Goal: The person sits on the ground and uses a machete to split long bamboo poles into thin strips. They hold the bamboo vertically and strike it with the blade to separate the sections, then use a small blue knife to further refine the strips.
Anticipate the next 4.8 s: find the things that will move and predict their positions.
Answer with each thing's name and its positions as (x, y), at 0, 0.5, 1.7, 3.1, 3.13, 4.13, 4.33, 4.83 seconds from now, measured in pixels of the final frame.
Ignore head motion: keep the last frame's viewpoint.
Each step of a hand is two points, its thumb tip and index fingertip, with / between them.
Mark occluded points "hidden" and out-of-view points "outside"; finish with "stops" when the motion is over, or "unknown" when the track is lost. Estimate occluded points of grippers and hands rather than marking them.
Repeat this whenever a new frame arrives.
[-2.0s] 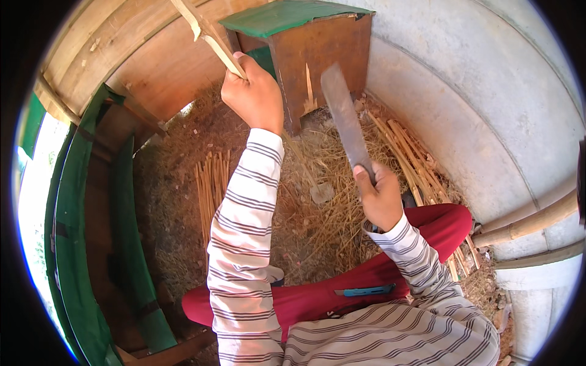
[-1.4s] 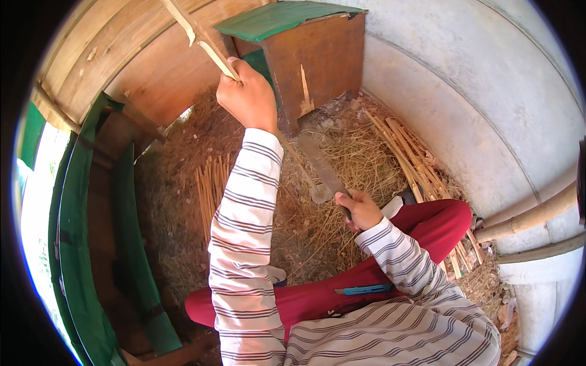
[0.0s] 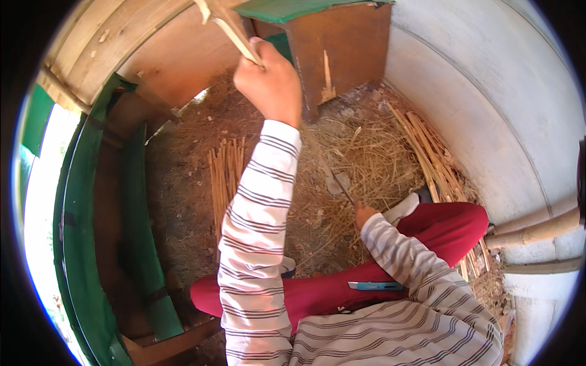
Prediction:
machete: (342, 186) (328, 169) (345, 184) (336, 194) (336, 193) (342, 188) (325, 183) (337, 182)
long bamboo strip: (251, 55) (236, 58) (270, 112) (238, 139) (235, 139) (261, 124) (248, 137) (261, 131)
left hand: (260, 36)/(278, 62) (247, 43)/(268, 67) (235, 47)/(230, 79) (186, 93)/(190, 121) (185, 94)/(190, 121) (213, 65)/(213, 100) (197, 86)/(198, 120) (212, 78)/(211, 113)
right hand: (355, 210)/(359, 202) (350, 204)/(355, 199) (353, 207)/(359, 203) (342, 210)/(345, 203) (343, 211)/(346, 204) (346, 207)/(350, 200) (338, 205)/(344, 200) (347, 202)/(350, 197)

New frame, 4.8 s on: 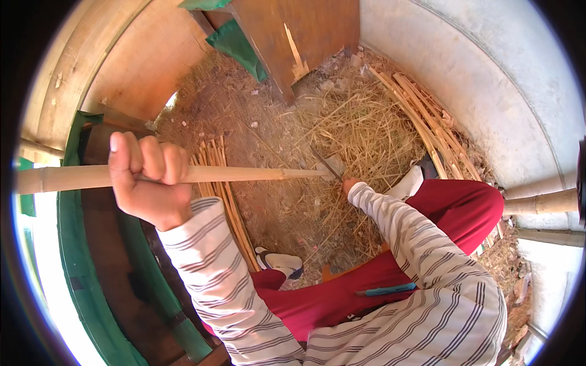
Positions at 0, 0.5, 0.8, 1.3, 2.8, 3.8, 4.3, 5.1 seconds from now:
machete: (328, 166) (291, 151) (317, 168) (311, 159) (270, 166) (302, 154) (307, 142) hidden
long bamboo strip: (200, 174) (214, 169) (237, 175) (229, 179) (209, 181) (148, 105) (225, 86) (107, 155)
left hand: (114, 137)/(133, 176) (136, 100)/(160, 156) (147, 84)/(172, 148) (147, 109)/(167, 162) (123, 131)/(148, 171) (168, 61)/(178, 110) unknown
right hand: (342, 186)/(345, 179) (322, 189)/(328, 186) (335, 197)/(337, 187) (328, 189)/(335, 186) (306, 218)/(314, 213) (323, 195)/(334, 195) (333, 190)/(339, 188) unknown

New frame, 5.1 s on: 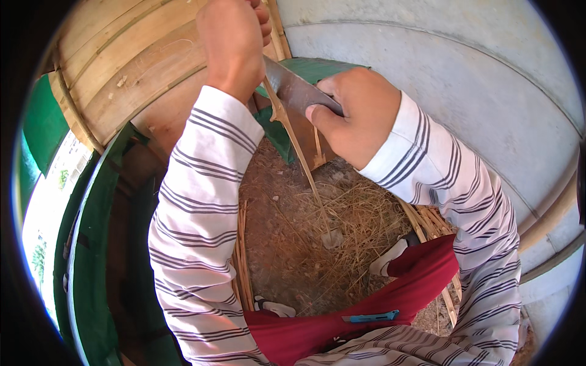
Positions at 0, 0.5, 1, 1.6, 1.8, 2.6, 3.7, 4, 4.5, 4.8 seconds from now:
machete: (295, 90) (311, 86) (309, 78) (299, 99) (291, 84) (297, 94) (270, 90) (263, 71) (275, 117) (275, 104)
long bamboo strip: (297, 146) (317, 154) (320, 155) (309, 157) (312, 157) (312, 154) (286, 163) (298, 156) (292, 160) (297, 160)
left hand: outside/(233, 13) outside/(257, 8) outside outside/(231, 5) outside/(241, 1) outside outside/(200, 23) outside/(210, 14) (220, 4)/(216, 24) (218, 1)/(216, 15)
right hand: (318, 107)/(340, 115) (328, 116)/(348, 118) (325, 109)/(346, 113) (319, 109)/(336, 112) (318, 100)/(337, 101) (316, 108)/(336, 110) (288, 107)/(309, 112) (288, 103)/(307, 104) (293, 127)/(313, 127) (300, 128)/(321, 131)

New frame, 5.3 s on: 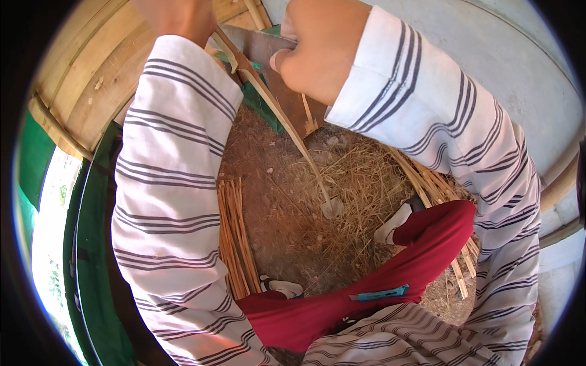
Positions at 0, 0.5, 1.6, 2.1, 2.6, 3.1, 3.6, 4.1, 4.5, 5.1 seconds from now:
machete: (256, 48) (262, 72) (289, 112) (366, 34) (399, 95) (399, 120) (402, 133) (401, 134) (405, 135) (409, 146)
long bamboo strip: (290, 127) (283, 132) (307, 123) (361, 99) (326, 149) (339, 163) (338, 170) (341, 168) (344, 173) (340, 182)
left hand: outside outside outside (265, 185)/(262, 186) (267, 188)/(271, 177) (270, 183)/(276, 181) (278, 192)/(281, 187) (282, 178)/(285, 177) (283, 186)/(287, 184) (288, 197)/(290, 199)
right hand: (282, 60)/(304, 56) (270, 73)/(286, 64) (305, 142)/(334, 135) (382, 62)/(386, 73) (403, 114)/(404, 131) (402, 140)/(401, 156) (402, 149)/(397, 162) (401, 151)/(396, 163) (400, 156)/(394, 170) (401, 164)/(396, 175)

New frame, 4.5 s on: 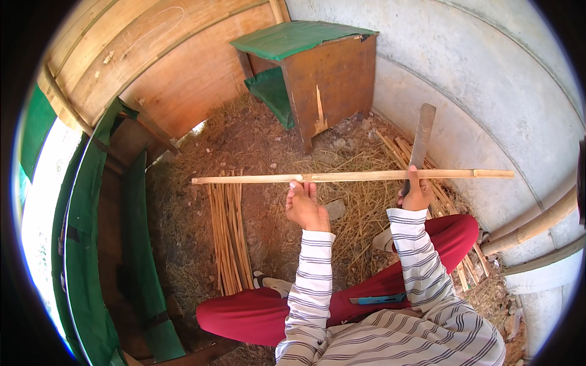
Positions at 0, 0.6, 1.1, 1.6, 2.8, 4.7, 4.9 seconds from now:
machete: (421, 145) (423, 156) (426, 156) (429, 161) (422, 157) (335, 202) (334, 206)
long bamboo strip: (357, 176) (352, 184) (368, 185) (374, 185) (370, 185) (253, 128) (259, 122)
left hand: (292, 182)/(296, 181) (297, 194)/(299, 196) (306, 197)/(308, 199) (308, 203)/(312, 204) (261, 195)/(286, 187) (269, 115)/(271, 139) (273, 109)/(278, 132)
right hand: (415, 165)/(407, 178) (414, 172)/(408, 183) (416, 173)/(408, 183) (419, 173)/(413, 182) (416, 173)/(410, 181) (351, 225)/(357, 222) (349, 228)/(355, 224)

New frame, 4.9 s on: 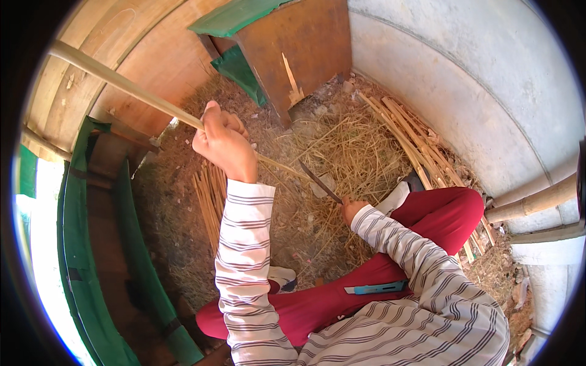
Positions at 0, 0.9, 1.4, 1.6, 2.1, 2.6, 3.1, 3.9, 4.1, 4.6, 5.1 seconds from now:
machete: (320, 184) (321, 183) (326, 149) (324, 185) (326, 181) (336, 188) (327, 182) (350, 173) (359, 168) (521, 135) hidden
long bamboo strip: (197, 124) (215, 101) (220, 95) (221, 92) (239, 80) (232, 76) (217, 92) (193, 111) (198, 110) (197, 117) (196, 116)
left hand: (211, 103)/(222, 130) (229, 89)/(240, 111) (232, 86)/(242, 108) (233, 81)/(244, 102) (250, 75)/(258, 99) (245, 67)/(254, 79) (229, 79)/(238, 98) (206, 96)/(214, 102) (208, 95)/(219, 97) (204, 100)/(209, 117) (207, 98)/(211, 117)
right hand: (340, 206)/(346, 201) (339, 207)/(344, 201) (335, 195)/(343, 189) (343, 212)/(344, 202) (337, 196)/(343, 201) (346, 206)/(350, 200) (339, 205)/(346, 201) (350, 193)/(351, 192) (359, 185)/(359, 185) (520, 184)/(521, 183) (445, 267)/(440, 277)

